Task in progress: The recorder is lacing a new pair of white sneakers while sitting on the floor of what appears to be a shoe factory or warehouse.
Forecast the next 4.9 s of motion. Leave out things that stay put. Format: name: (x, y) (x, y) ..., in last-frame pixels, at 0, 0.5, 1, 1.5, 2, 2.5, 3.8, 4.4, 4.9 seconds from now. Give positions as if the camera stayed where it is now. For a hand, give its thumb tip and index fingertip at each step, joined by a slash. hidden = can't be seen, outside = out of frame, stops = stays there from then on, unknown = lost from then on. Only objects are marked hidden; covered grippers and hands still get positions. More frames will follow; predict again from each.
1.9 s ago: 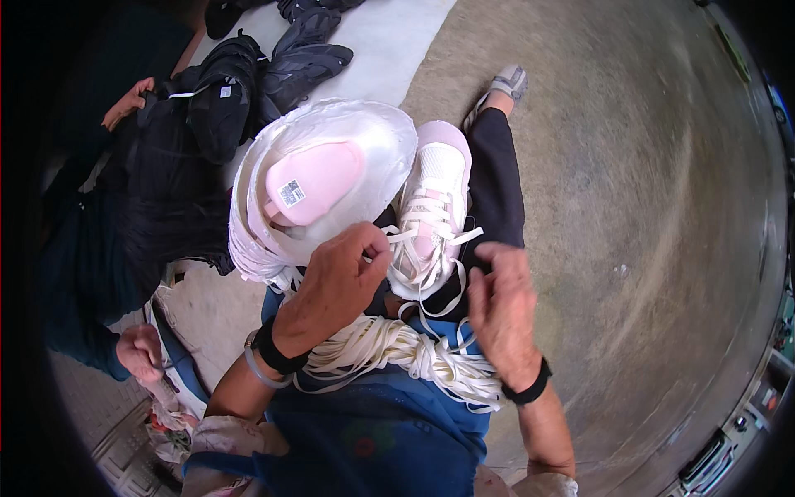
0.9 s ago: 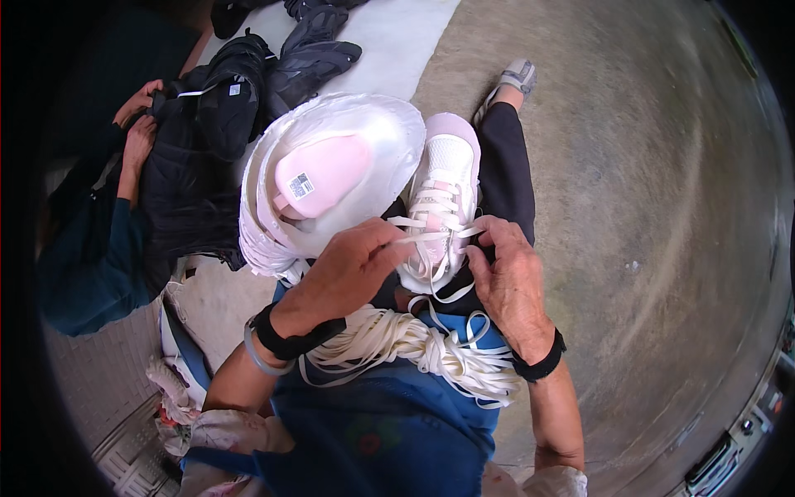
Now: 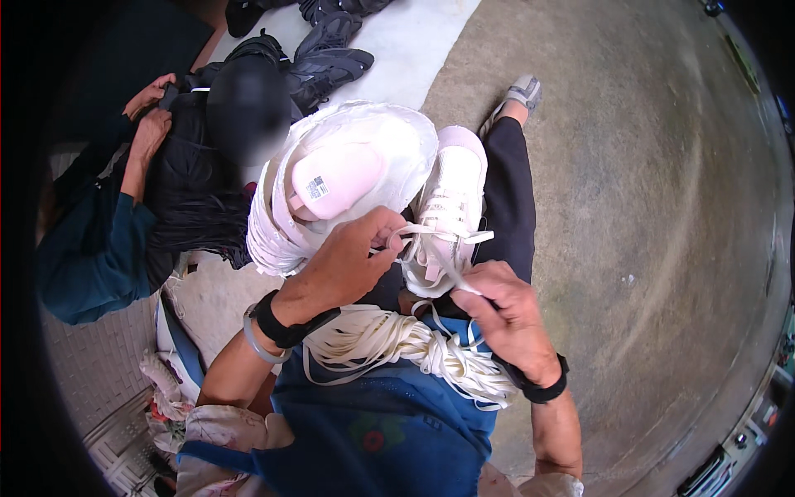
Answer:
left hand: (402, 246)/(404, 235) (400, 254)/(402, 243) (421, 234)/(423, 231) (410, 254)/(407, 251) (412, 241)/(408, 236) (412, 248)/(407, 240) (412, 240)/(402, 236) (406, 227)/(401, 220) (400, 259)/(399, 248)
right hand: (462, 294)/(459, 286) (493, 299)/(482, 296) (506, 264)/(496, 259) (479, 315)/(482, 312) (475, 278)/(473, 263) (452, 283)/(452, 274) (477, 248)/(479, 239) (482, 243)/(481, 232) (467, 273)/(467, 259)

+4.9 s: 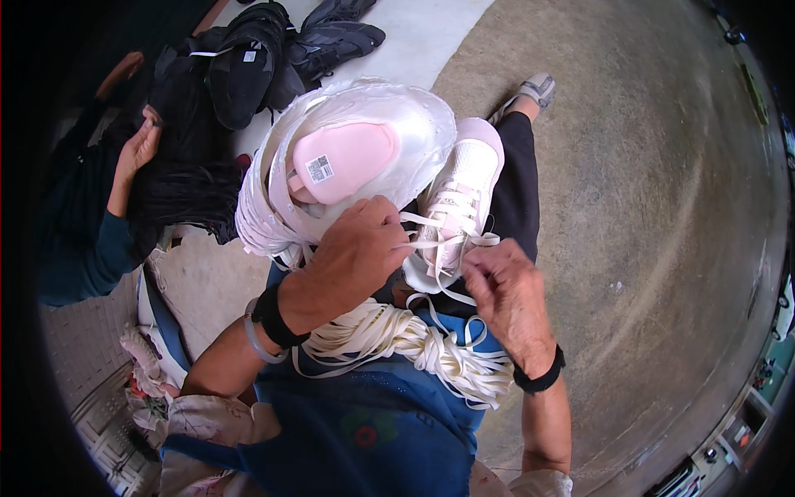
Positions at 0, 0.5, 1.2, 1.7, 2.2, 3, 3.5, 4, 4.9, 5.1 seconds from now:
white shoelace: (447, 241) (471, 240) (462, 241) (434, 235) (448, 243) (456, 238) (469, 237) (484, 233) (494, 232) (496, 232)
left hand: (401, 252)/(401, 241) (439, 261)/(442, 252) (426, 237)/(418, 254) (419, 265)/(417, 238) (407, 243)/(401, 237) (438, 227)/(435, 220) (440, 234)/(438, 224) (423, 221)/(430, 212) (432, 231)/(436, 226) (434, 234)/(435, 220)
right hand: (470, 272)/(471, 258) (423, 283)/(425, 260) (419, 270)/(418, 287) (446, 232)/(430, 256) (411, 324)/(402, 322) (474, 236)/(476, 251) (485, 240)/(484, 234) (535, 187)/(540, 192) (568, 176)/(573, 194) (567, 179)/(582, 198)

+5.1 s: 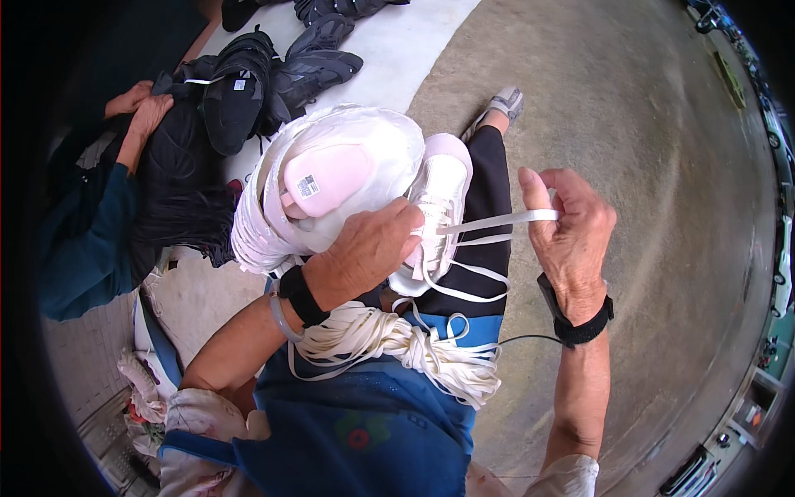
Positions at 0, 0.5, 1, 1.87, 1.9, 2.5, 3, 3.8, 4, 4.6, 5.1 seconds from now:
white shoelace: (466, 231) (458, 251) (462, 239) (454, 243) (455, 243) (405, 230) (391, 233) (376, 233) (358, 224) (391, 235) (400, 236)
left hand: (413, 240)/(413, 228) (412, 234)/(410, 228) (405, 234)/(417, 226) (416, 240)/(405, 238) (417, 242)/(404, 242) (278, 202)/(312, 237) (299, 221)/(338, 249) (219, 155)/(262, 165) (160, 152)/(206, 134) (355, 210)/(375, 213) (348, 171)/(361, 175)
right hand: (522, 176)/(539, 192) (508, 312)/(517, 307) (506, 268)/(507, 262) (508, 242)/(507, 236) (507, 241)/(506, 235) (440, 274)/(438, 267) (417, 243)/(423, 230) (438, 262)/(437, 252) (428, 268)/(433, 255) (436, 250)/(438, 241) (422, 257)/(430, 237)

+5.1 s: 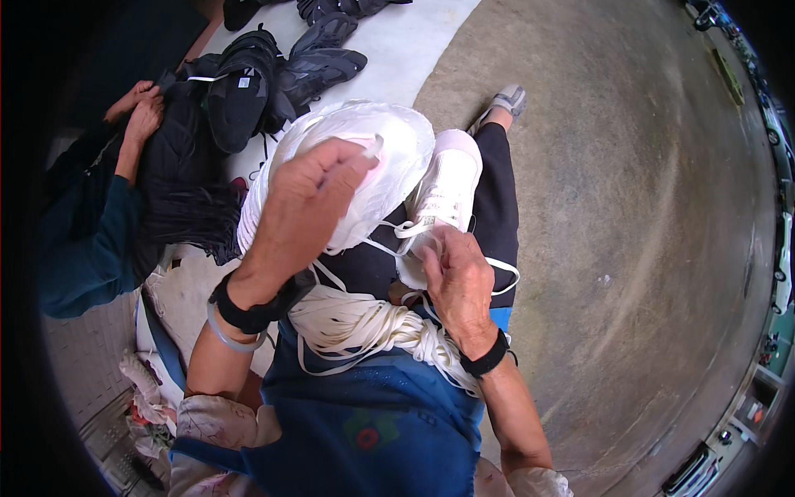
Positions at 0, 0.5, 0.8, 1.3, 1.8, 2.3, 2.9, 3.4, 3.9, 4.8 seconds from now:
white shoelace: (412, 227) (375, 212) (377, 211) (397, 214) (428, 216) (424, 208) (420, 209) (426, 207) (427, 214) (421, 220)
left hand: (361, 163)/(373, 168) (200, 108)/(237, 89) (183, 104)/(210, 86) (296, 146)/(318, 150) (408, 223)/(405, 226) (399, 192)/(400, 190) (392, 174)/(391, 171) (412, 179)/(414, 179) (419, 195)/(421, 194) (424, 209)/(423, 201)
right hand: (430, 250)/(438, 230) (420, 238)/(426, 231) (445, 227)/(442, 221) (445, 209)/(443, 203) (447, 212)/(444, 208) (441, 208)/(436, 206) (442, 207)/(438, 209) (441, 208)/(438, 208) (444, 210)/(441, 208) (429, 231)/(429, 211)

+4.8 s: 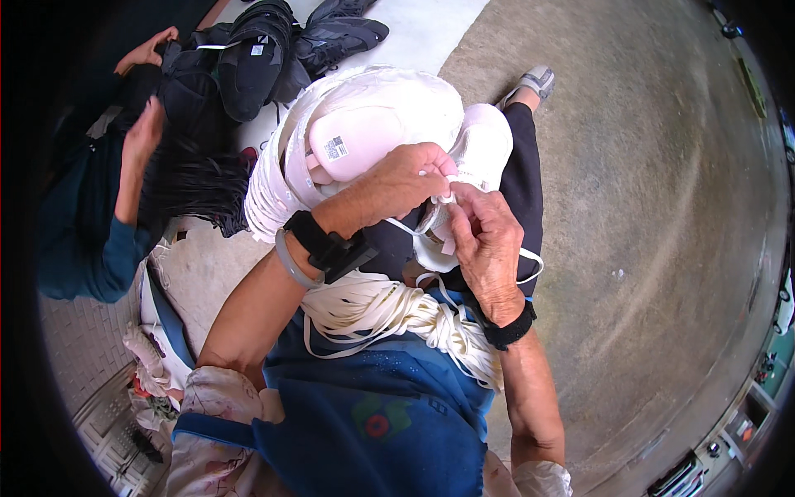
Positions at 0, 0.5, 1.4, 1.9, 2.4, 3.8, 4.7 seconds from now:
white shoelace: (445, 199) (449, 212) (451, 251) (429, 227) (440, 219) (442, 199) (443, 201)
left hand: (449, 186)/(447, 178) (441, 182)/(443, 172) (437, 300)/(463, 294) (375, 275)/(378, 260) (434, 271)/(432, 272) (422, 235)/(413, 230) (430, 204)/(425, 191)
right hand: (453, 211)/(454, 189) (474, 247)/(475, 240) (445, 476)/(443, 468) (434, 298)/(433, 300) (441, 275)/(439, 281) (464, 216)/(465, 203) (468, 251)/(477, 244)

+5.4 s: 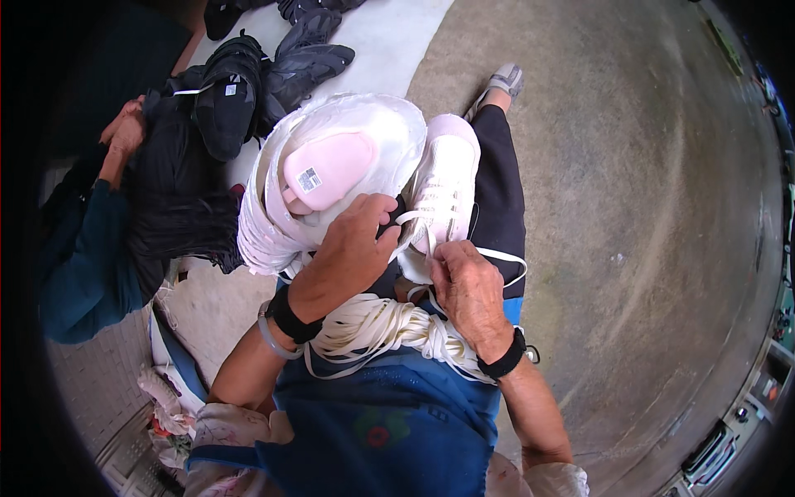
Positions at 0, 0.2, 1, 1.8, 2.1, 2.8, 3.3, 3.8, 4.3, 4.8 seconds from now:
white shoelace: (419, 221) (418, 217) (422, 216) (424, 220) (423, 230) (440, 248) (439, 243) (434, 229) (429, 241) (431, 242)
left hand: (394, 229)/(393, 207) (396, 224)/(396, 208) (400, 226)/(393, 218) (413, 270)/(415, 260) (404, 293)/(409, 268) (427, 261)/(423, 261) (424, 220)/(424, 213) (422, 216)/(415, 216) (417, 228)/(426, 221) (421, 220)/(420, 216)
right hand: (436, 263)/(443, 260) (437, 263)/(444, 262) (432, 273)/(435, 268) (444, 248)/(445, 240) (436, 266)/(432, 262) (447, 265)/(435, 264) (451, 267)/(438, 261) (450, 244)/(442, 255) (447, 249)/(437, 260) unknown

